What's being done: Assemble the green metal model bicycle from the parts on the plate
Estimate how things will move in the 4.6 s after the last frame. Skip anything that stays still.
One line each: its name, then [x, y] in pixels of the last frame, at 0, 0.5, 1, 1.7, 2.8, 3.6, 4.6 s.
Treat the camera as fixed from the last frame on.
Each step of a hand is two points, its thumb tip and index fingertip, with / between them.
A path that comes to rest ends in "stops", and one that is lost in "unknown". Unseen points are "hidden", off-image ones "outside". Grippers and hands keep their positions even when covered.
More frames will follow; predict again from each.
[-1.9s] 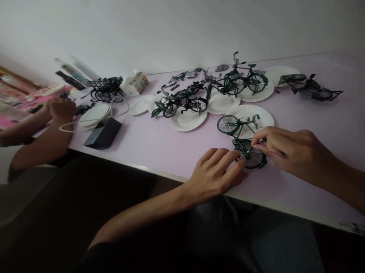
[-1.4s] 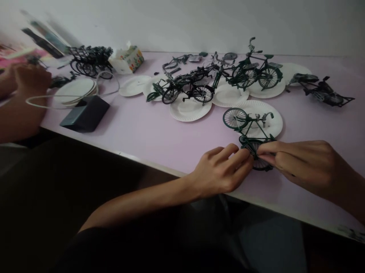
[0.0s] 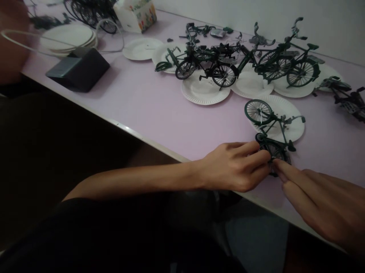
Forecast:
green metal model bicycle: [272, 135] [269, 132] [270, 132] [266, 128] [285, 140] [283, 139] [279, 138]
left hand: [265, 165]/[257, 166] [266, 165]/[256, 169] [265, 165]/[253, 171] [262, 164]/[252, 167] [264, 173]/[269, 167] [262, 172]/[269, 166] [260, 169]/[267, 165]

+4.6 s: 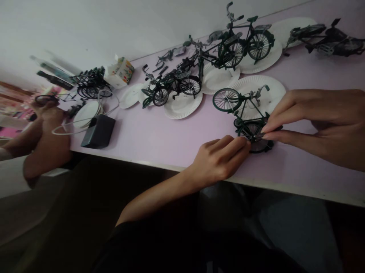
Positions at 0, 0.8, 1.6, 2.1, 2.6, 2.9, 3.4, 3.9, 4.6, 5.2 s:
small black screwdriver: [266, 134] [266, 134] [272, 140] [294, 150] [283, 134] [275, 123] [277, 130] [276, 128] [273, 135] [273, 132]
right hand: [266, 134]/[268, 138] [267, 132]/[268, 138] [271, 133]/[246, 135] [291, 155]/[290, 141] unknown

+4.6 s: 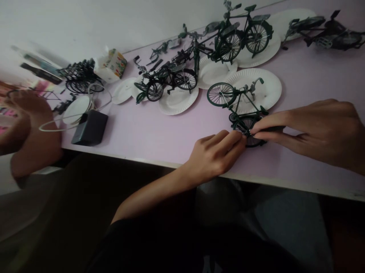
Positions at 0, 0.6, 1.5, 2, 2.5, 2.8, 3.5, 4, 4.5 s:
small black screwdriver: [269, 130] [270, 127] [265, 125] [261, 126] [265, 130] [265, 125] [265, 130] [259, 130] hidden
right hand: [259, 134]/[256, 130] [260, 132]/[256, 128] [270, 130]/[243, 114] [263, 129]/[245, 113] [259, 132]/[253, 128] [259, 131]/[243, 120] [257, 133]/[252, 132] [261, 132]/[240, 125] [268, 133]/[256, 133]

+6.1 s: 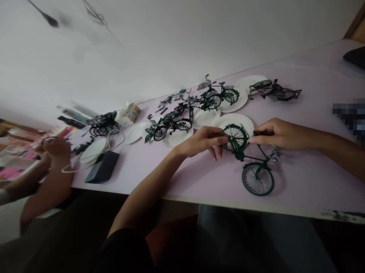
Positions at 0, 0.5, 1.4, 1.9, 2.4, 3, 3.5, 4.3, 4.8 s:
green metal model bicycle: [248, 157] [215, 150] [237, 175] [253, 174] [256, 178] [257, 173] [259, 172] [263, 172] [259, 176]
small black screwdriver: [259, 133] [266, 124] [255, 124] [273, 123] [270, 135] [268, 135] [269, 134] hidden hidden
left hand: [234, 141]/[225, 145] [205, 137]/[200, 141] [230, 154]/[223, 158] [248, 155]/[233, 157] [248, 155]/[231, 160] [251, 147]/[240, 152] [250, 147]/[245, 149] [252, 144]/[248, 149] [253, 147]/[247, 153]
right hand: [247, 144]/[260, 146] [247, 129]/[247, 128] [242, 127]/[238, 125] [248, 128]/[249, 119] [248, 148]/[245, 142] [248, 144]/[249, 142] [247, 143]/[252, 140] [249, 147]/[254, 140] [236, 153]/[256, 144]

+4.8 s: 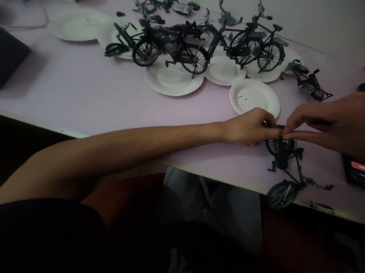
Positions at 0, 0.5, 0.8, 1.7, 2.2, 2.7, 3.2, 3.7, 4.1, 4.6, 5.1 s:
small black screwdriver: hidden hidden hidden [330, 112] [328, 120] [313, 123] [313, 122] [308, 123] [305, 124] [303, 124] [302, 127]
left hand: [284, 135]/[276, 138] [279, 135]/[274, 141] [280, 137]/[274, 140] [280, 131]/[272, 134] [279, 131]/[272, 134] [278, 131]/[273, 134] [278, 131]/[271, 134] [278, 131]/[270, 134] [280, 132]/[271, 134] [280, 136]/[269, 137] [279, 133]/[271, 136]
right hand: [289, 136]/[290, 133] [265, 141]/[282, 127] [267, 139]/[277, 128] [311, 109]/[321, 101] [298, 124]/[315, 111] [291, 129]/[301, 115] [293, 129]/[319, 102] unknown

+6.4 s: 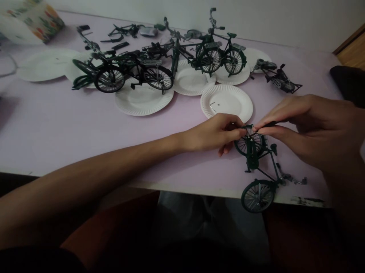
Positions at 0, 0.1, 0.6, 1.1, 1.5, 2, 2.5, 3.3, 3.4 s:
right hand: [256, 134]/[261, 123] [256, 133]/[257, 124] [262, 126]/[254, 123] [254, 131]/[253, 125] [262, 130]/[253, 126] [257, 132]/[264, 131] [261, 125]/[255, 111] [252, 126]/[267, 127] [253, 125]/[266, 126]

